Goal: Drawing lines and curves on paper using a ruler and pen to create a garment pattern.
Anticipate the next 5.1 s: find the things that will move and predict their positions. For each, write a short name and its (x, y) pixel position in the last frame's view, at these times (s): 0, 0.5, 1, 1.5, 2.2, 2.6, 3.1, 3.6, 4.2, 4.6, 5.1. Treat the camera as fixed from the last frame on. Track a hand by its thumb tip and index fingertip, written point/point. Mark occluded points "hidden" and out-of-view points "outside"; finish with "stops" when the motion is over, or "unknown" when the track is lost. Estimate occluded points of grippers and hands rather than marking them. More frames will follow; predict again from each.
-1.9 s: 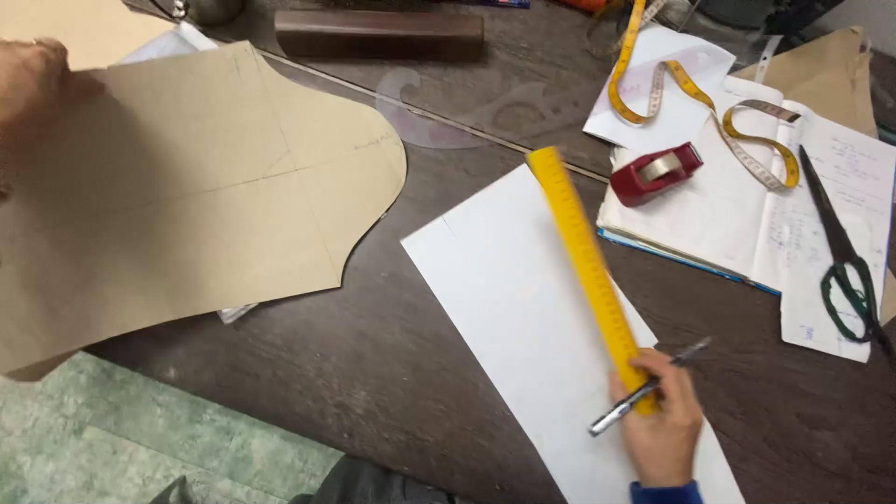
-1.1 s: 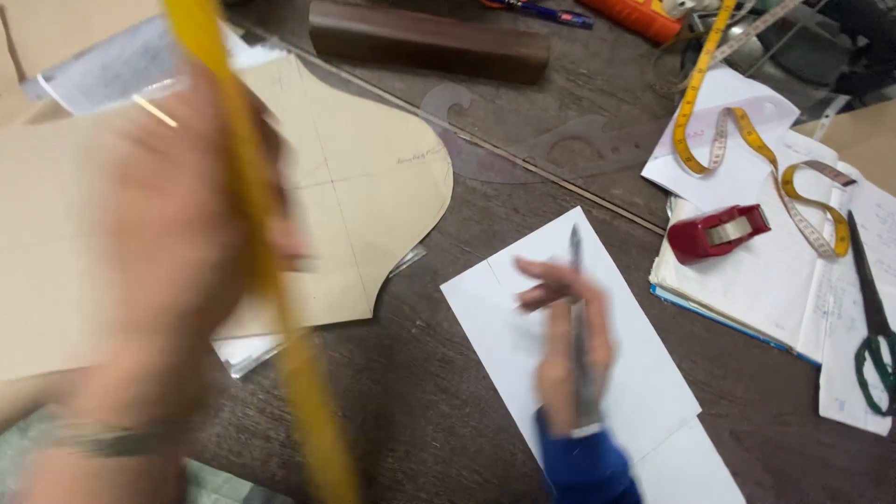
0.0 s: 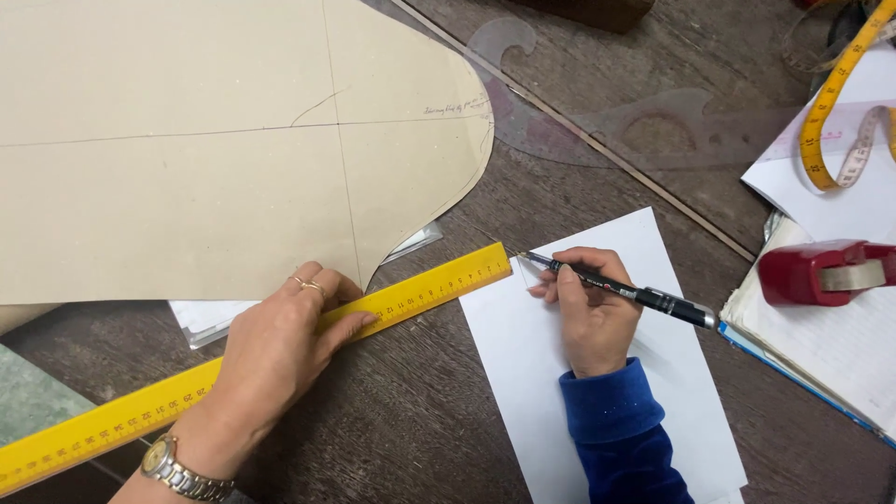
right hand: (564, 268)/(561, 259) (569, 271)/(564, 264) (564, 272)/(562, 267) (566, 274)/(564, 267) (563, 273)/(559, 269) (563, 274)/(559, 268) (566, 277)/(560, 274) stops

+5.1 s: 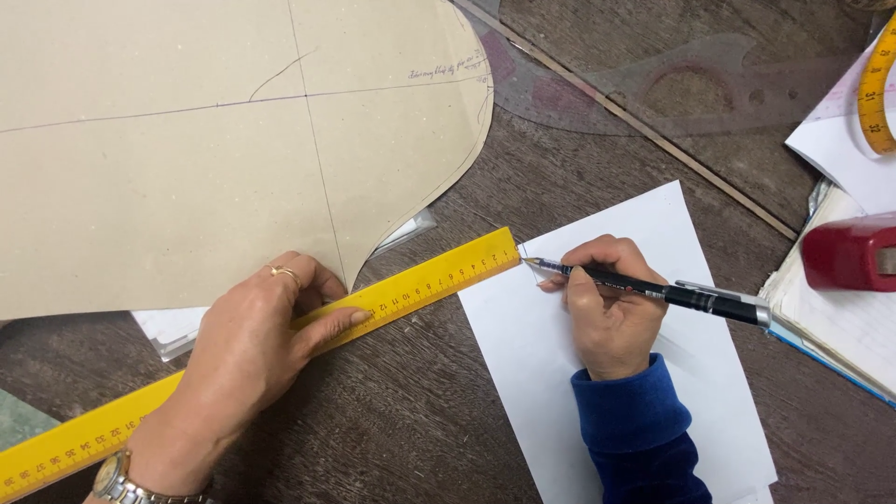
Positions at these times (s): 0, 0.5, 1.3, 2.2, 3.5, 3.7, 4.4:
yellow ruler: (200, 391) (201, 393) outside outside outside stops
black and silver pen: (648, 288) (671, 280) (801, 406) outside outside stops
left hand: (359, 317)/(331, 307) (361, 318)/(331, 310) outside/(395, 498) outside outside stops
right hand: (577, 266)/(567, 265) (599, 259)/(592, 258) (709, 370)/(712, 366) outside outside stops

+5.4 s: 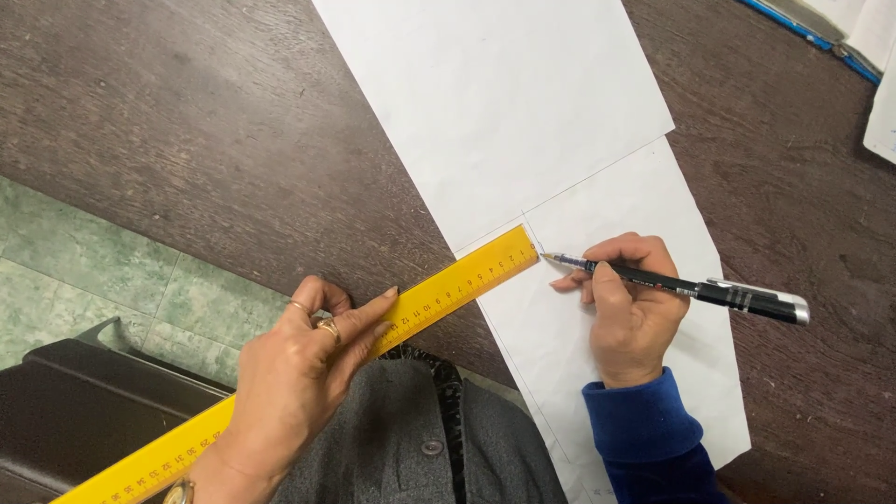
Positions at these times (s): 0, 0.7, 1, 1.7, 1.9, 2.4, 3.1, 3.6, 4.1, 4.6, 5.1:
yellow ruler: (274, 395) (275, 393) (275, 393) (28, 117) (180, 12) (453, 159) (446, 133) (441, 132) (444, 126) stops
black and silver pen: (676, 284) (672, 283) (674, 284) (701, 283) (563, 342) (498, 307) (502, 309) (504, 315) (503, 310) (513, 309) (511, 312)
left hand: (382, 332)/(393, 293) (382, 332)/(394, 295) (381, 332)/(393, 294) outside outside outside outside outside outside outside outside
right hand: (603, 266)/(594, 261) (598, 264)/(590, 259) (600, 266)/(592, 261) (657, 235)/(633, 213) (487, 322)/(535, 255) (471, 280)/(507, 244) (474, 263)/(521, 257) (483, 265)/(522, 268) (483, 259)/(530, 263) (496, 257)/(536, 264) (495, 261)/(535, 268)

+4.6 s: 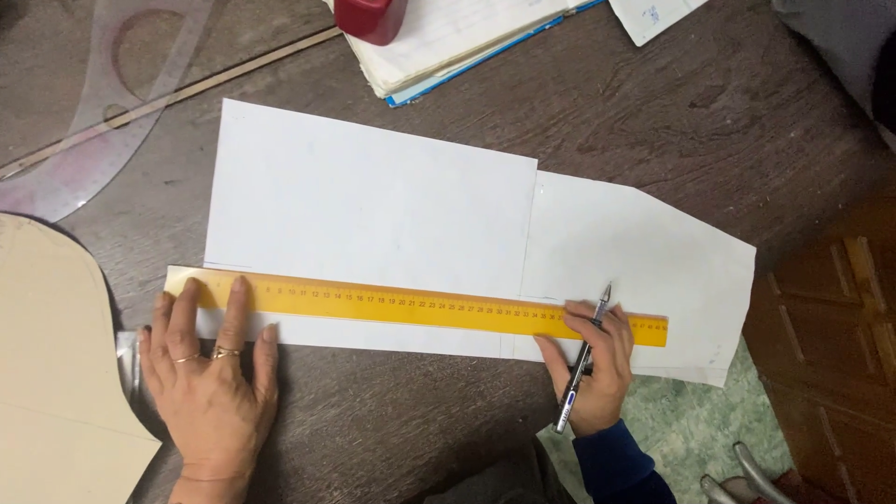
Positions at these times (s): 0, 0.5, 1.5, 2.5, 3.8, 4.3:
black and silver pen: (584, 357) (584, 358) (584, 357) (594, 349) (605, 338) (604, 338)

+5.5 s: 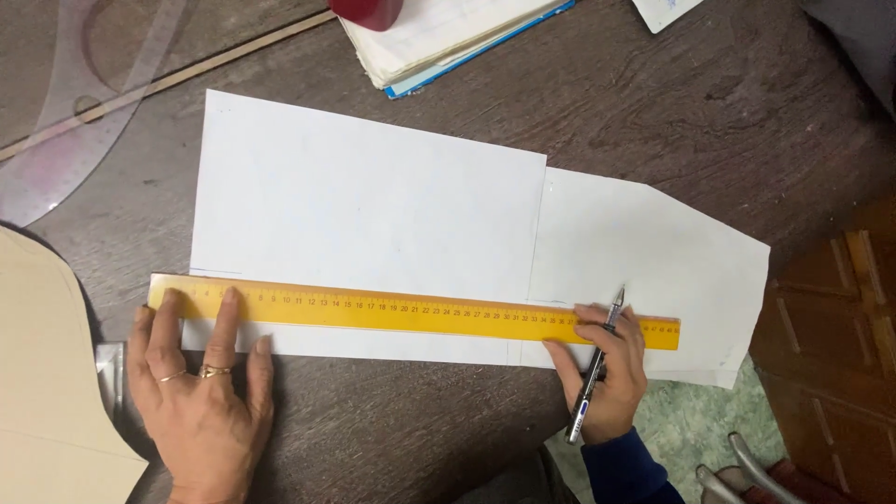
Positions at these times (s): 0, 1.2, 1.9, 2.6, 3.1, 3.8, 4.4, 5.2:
yellow ruler: (437, 315) (455, 320) (441, 314) (440, 324) (443, 321) (428, 321) (432, 314) (441, 309)
black and silver pen: (596, 364) (602, 363) (597, 365) (361, 302) (268, 276) (398, 296) (601, 314) (602, 334)
left hand: (260, 335)/(233, 297) (270, 337)/(231, 297) (337, 429)/(352, 315) (351, 438)/(361, 310) (363, 430)/(303, 312) (340, 445)/(347, 314) (348, 432)/(356, 302) (356, 406)/(352, 298)
right hand: (548, 337)/(578, 330) (554, 334)/(585, 333) (550, 338)/(579, 332) (296, 284)/(267, 268) (220, 286)/(202, 274) (339, 297)/(325, 286) (542, 310)/(531, 304) (571, 342)/(568, 306)

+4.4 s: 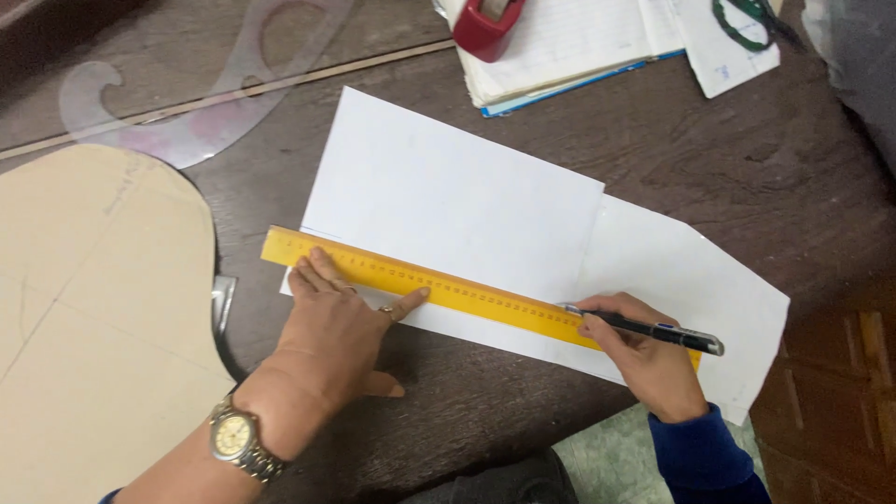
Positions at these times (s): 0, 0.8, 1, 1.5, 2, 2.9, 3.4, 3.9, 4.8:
yellow ruler: (490, 305) (489, 299) (484, 292) (578, 131) (605, 57) (635, 80) stops
black and silver pen: (641, 328) (635, 351) (622, 339) (704, 251) (703, 187) (537, 262) (519, 181) (532, 162) (540, 159)
brown paper sleeve pattern: (84, 329) (84, 329) (84, 329) (84, 329) (84, 329) outside (348, 440) (391, 402) (384, 373)
left hand: (404, 396)/(425, 284) (407, 378)/(421, 281) (383, 348)/(378, 295) (484, 365)/(470, 324) (383, 348)/(373, 309) (435, 435)/(424, 431) (499, 372)/(481, 381) (388, 267)/(337, 223) (383, 256)/(330, 207)
right hand: (588, 317)/(577, 312) (604, 355)/(606, 322) (604, 355)/(598, 321) (672, 240)/(696, 211) (674, 166)/(698, 147) (498, 254)/(497, 248) (509, 191)/(508, 183) (513, 174)/(520, 164) (519, 173)/(525, 161)

